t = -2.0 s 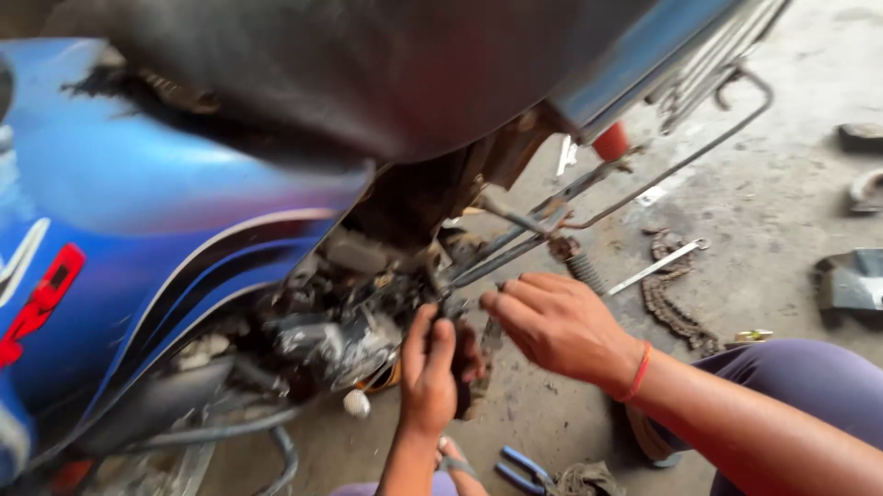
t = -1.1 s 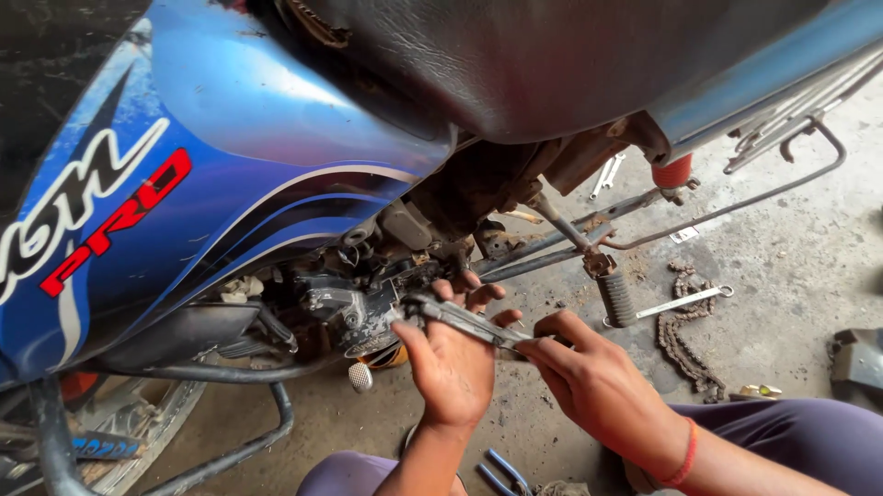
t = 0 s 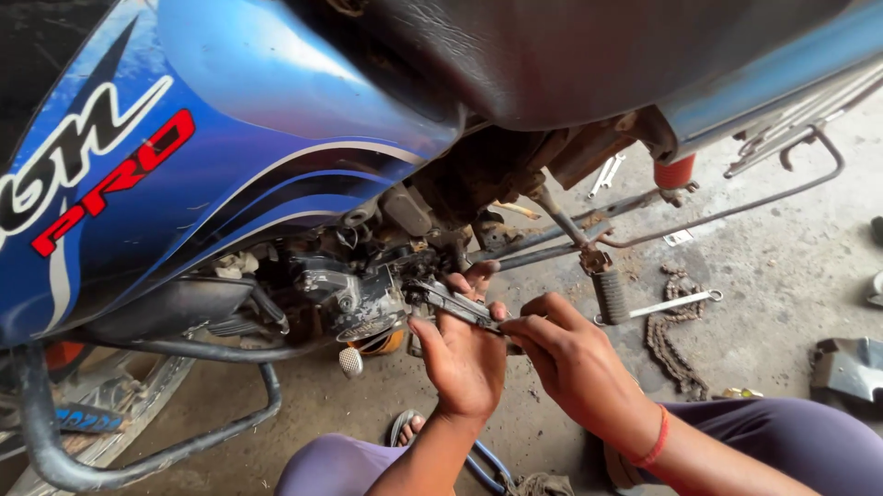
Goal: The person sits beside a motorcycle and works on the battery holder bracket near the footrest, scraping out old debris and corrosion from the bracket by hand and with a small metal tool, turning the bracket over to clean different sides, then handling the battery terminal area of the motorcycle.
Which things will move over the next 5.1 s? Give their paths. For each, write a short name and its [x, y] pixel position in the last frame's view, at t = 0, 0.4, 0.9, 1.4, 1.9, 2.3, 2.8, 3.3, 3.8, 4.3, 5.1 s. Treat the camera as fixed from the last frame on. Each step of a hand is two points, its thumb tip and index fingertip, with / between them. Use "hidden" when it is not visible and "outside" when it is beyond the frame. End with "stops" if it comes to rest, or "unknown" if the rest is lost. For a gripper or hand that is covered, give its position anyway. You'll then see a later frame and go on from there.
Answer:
dirty black U-shaped bracket: [464, 309] [466, 308] [484, 307] [488, 310] [510, 324] [503, 302] [437, 335] [435, 335] [525, 318] [448, 332] [469, 338]
small flat metal scraper blade: [493, 327] [503, 332] [504, 322] [503, 320] [518, 311] [526, 306] [555, 295] [527, 311] [549, 258] [563, 300] [523, 333]
left hand: [407, 319]/[464, 285] [400, 312]/[465, 277] [437, 316]/[507, 274] [427, 308]/[477, 244] [514, 309]/[519, 273] [518, 323]/[511, 329] [496, 325]/[499, 317] [501, 323]/[493, 324] [534, 333]/[522, 337] [404, 267]/[426, 277] [413, 276]/[421, 279]
right hand: [516, 343]/[506, 327] [525, 350]/[512, 334] [517, 338]/[511, 324] [523, 334]/[515, 320] [543, 327]/[535, 312] [544, 320]/[539, 311] [556, 297]/[550, 299] [543, 322]/[540, 314] [569, 281]/[561, 268] [575, 306]/[552, 279] [504, 366]/[497, 349]

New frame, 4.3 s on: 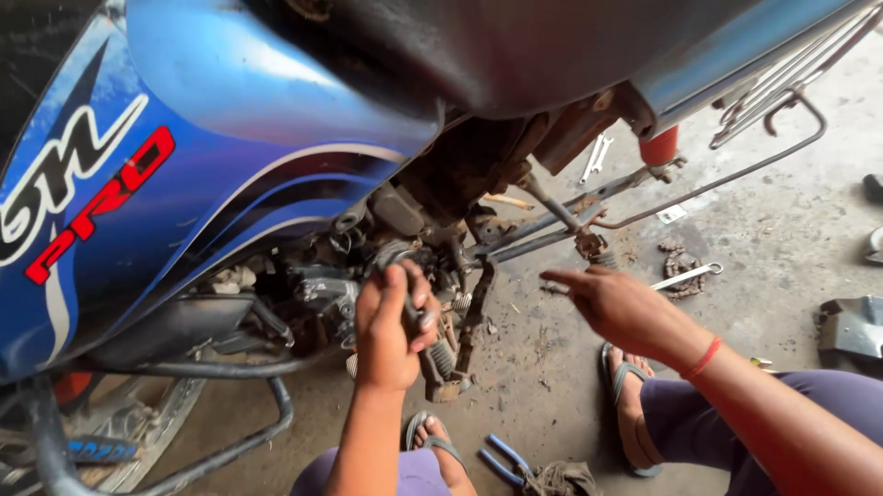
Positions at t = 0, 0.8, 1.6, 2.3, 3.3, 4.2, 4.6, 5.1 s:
dirty black U-shaped bracket: [439, 331] [462, 335] [476, 322] [487, 329] [489, 325] [497, 333] [506, 333] [491, 333]
small flat metal scraper blade: [555, 289] [517, 325] [537, 294] [519, 315] [520, 308] [524, 304] [526, 302] [525, 293]
left hand: [389, 270]/[413, 278] [399, 278]/[408, 280] [486, 307]/[483, 292] [496, 315]/[500, 291] [484, 310]/[502, 298] [488, 301]/[494, 279] [533, 371]/[518, 296] [505, 349]/[530, 299]
right hand: [567, 294]/[542, 269] [500, 360]/[493, 344] [539, 305]/[539, 288] [536, 329]/[551, 321] [531, 315]/[546, 311] [522, 335]/[517, 326] [525, 310]/[521, 294] [543, 303]/[544, 293]

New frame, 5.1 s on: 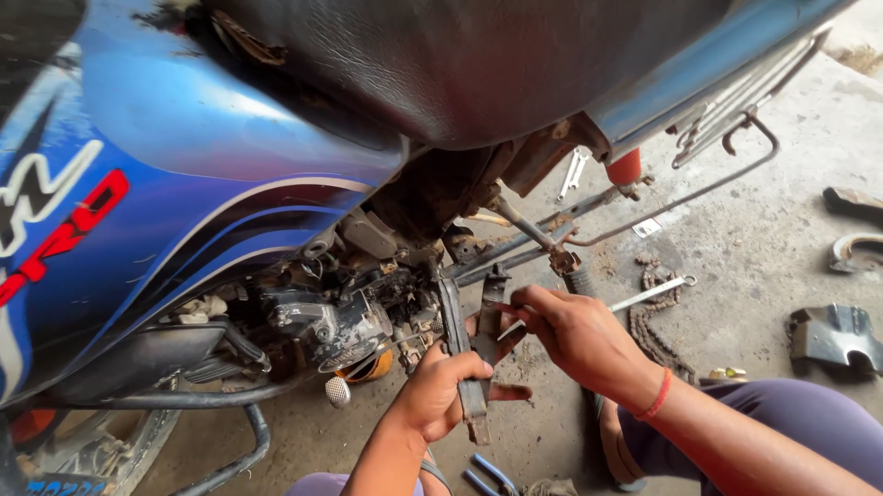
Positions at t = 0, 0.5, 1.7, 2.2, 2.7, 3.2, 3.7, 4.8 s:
dirty black U-shaped bracket: [470, 349] [461, 347] [448, 336] [447, 335] [445, 320] [441, 326] [448, 324] [458, 313]
small flat metal scraper blade: [502, 307] [493, 318] [483, 355] [476, 375] [484, 352] [483, 364] [479, 362] hidden
left hand: [485, 364]/[508, 312] [478, 363]/[493, 309] [454, 345]/[477, 287] [446, 332]/[464, 270] [454, 329]/[467, 270] [456, 300]/[470, 280] [463, 304]/[475, 283] [458, 295]/[454, 263]
right hand: [521, 317]/[521, 306] [506, 330]/[503, 322] [504, 367]/[513, 354] [487, 388]/[497, 380] [495, 364]/[496, 351] [497, 373]/[508, 360] [491, 369]/[481, 355] [496, 344]/[488, 348]

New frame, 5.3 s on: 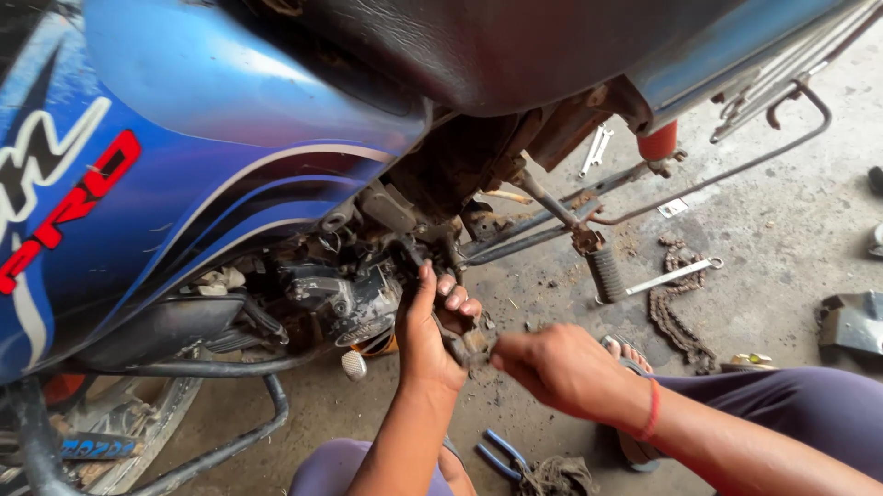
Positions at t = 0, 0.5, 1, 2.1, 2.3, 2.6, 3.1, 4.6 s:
dirty black U-shaped bracket: [450, 314] [434, 315] [444, 318] [476, 307] [475, 311] [481, 315] stops
small flat metal scraper blade: [481, 360] [477, 365] [488, 340] [528, 290] [509, 312] [512, 313] [512, 295] [511, 294]
left hand: [422, 267]/[433, 273] [397, 275]/[411, 276] [422, 274]/[435, 286] [483, 324]/[474, 262] [480, 324]/[469, 267] [486, 325]/[475, 269] [491, 328]/[483, 280] [493, 335]/[492, 291]
right hand: [499, 367]/[510, 364] [495, 374]/[509, 368] [503, 350]/[514, 347] [548, 306]/[553, 290] [536, 322]/[538, 311] [526, 324]/[522, 302] [525, 305]/[524, 284] [529, 304]/[524, 277]

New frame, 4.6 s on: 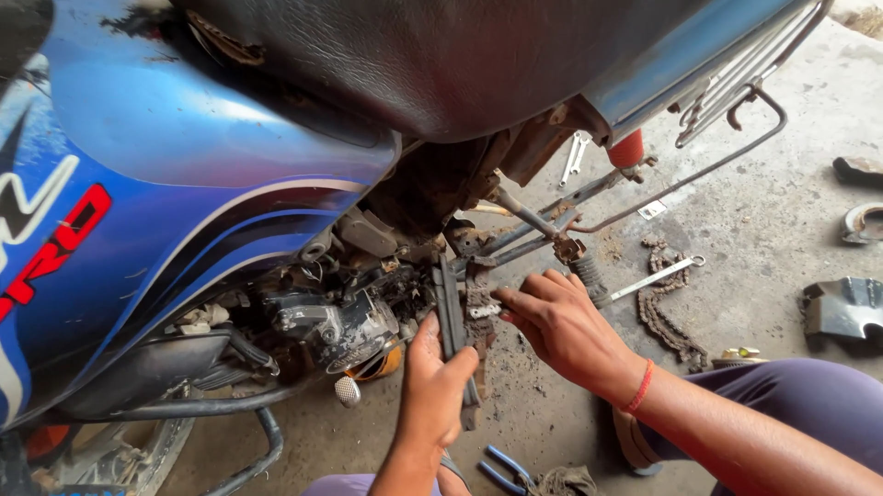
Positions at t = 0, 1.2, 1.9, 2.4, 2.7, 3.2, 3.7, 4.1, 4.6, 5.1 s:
dirty black U-shaped bracket: [464, 338] [479, 337] [479, 336] [472, 337] [484, 340] [482, 336] [474, 329] [474, 325] [463, 324] [456, 326]
small flat metal scraper blade: [486, 311] [495, 263] [503, 294] [495, 304] [498, 280] [498, 295] [502, 282] [496, 305] [499, 302] [480, 316]
left hand: [473, 353]/[470, 309] [489, 356]/[487, 312] [488, 356]/[491, 319] [481, 354]/[485, 314] [495, 354]/[497, 318] [492, 352]/[493, 318] [484, 337]/[483, 314] [480, 340]/[483, 319] [468, 336]/[467, 305] [462, 329]/[457, 292]
right hand: [504, 320]/[498, 294] [506, 284]/[505, 266] [517, 306]/[518, 287] [512, 313]/[509, 305] [517, 298]/[513, 281] [511, 303]/[512, 287] [513, 299]/[535, 294] [510, 309]/[531, 326] [509, 312]/[522, 303] [498, 326]/[508, 320]

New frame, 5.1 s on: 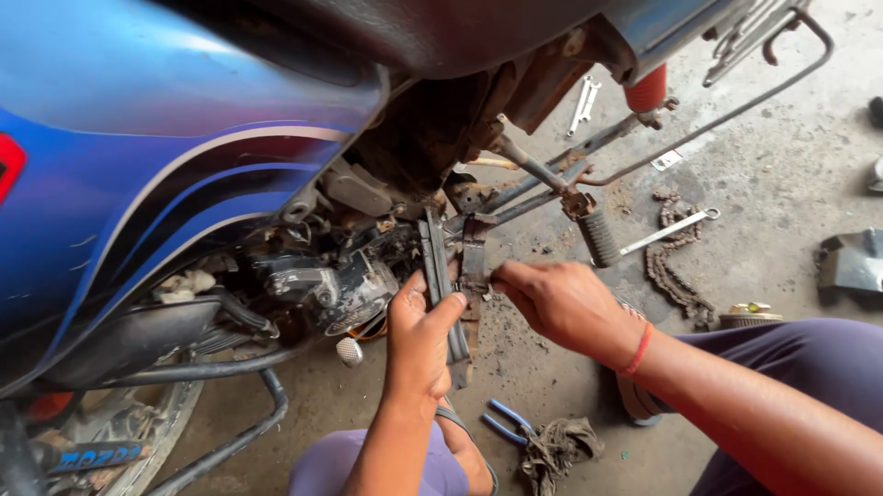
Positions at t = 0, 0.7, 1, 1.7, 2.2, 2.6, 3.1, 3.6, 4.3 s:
dirty black U-shaped bracket: [454, 292] [445, 291] [451, 289] [433, 287] [437, 293] [451, 293] [455, 285] [492, 294] [463, 306]
small flat metal scraper blade: [480, 281] [486, 278] [485, 276] [471, 305] [469, 301] [481, 306] [500, 294] hidden hidden
left hand: [460, 296]/[456, 255] [453, 289]/[449, 264] [458, 288]/[456, 258] [436, 283]/[431, 250] [445, 288]/[442, 251] [460, 289]/[462, 262] [458, 283]/[450, 248] [450, 276]/[440, 246] [455, 293]/[444, 272]
right hand: [499, 292]/[511, 285] [503, 289]/[507, 282] [507, 289]/[510, 280] [491, 315]/[500, 302] [495, 319]/[496, 308] [500, 322]/[506, 308] [505, 310]/[515, 306] [506, 293]/[485, 288] [486, 327]/[481, 310]

